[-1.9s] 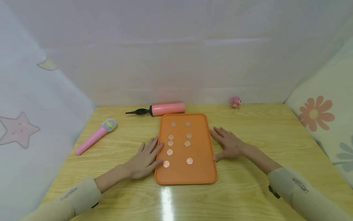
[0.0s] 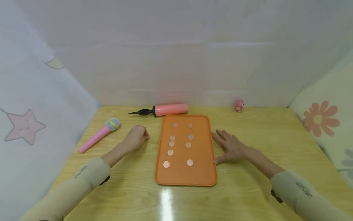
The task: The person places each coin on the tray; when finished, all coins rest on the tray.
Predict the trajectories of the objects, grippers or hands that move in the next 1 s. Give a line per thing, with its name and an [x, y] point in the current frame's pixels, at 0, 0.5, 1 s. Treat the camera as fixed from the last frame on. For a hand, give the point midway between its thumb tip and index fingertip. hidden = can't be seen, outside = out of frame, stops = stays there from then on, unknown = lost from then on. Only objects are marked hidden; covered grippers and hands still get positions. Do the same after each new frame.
left hand: [144, 137] [137, 142] [135, 143]

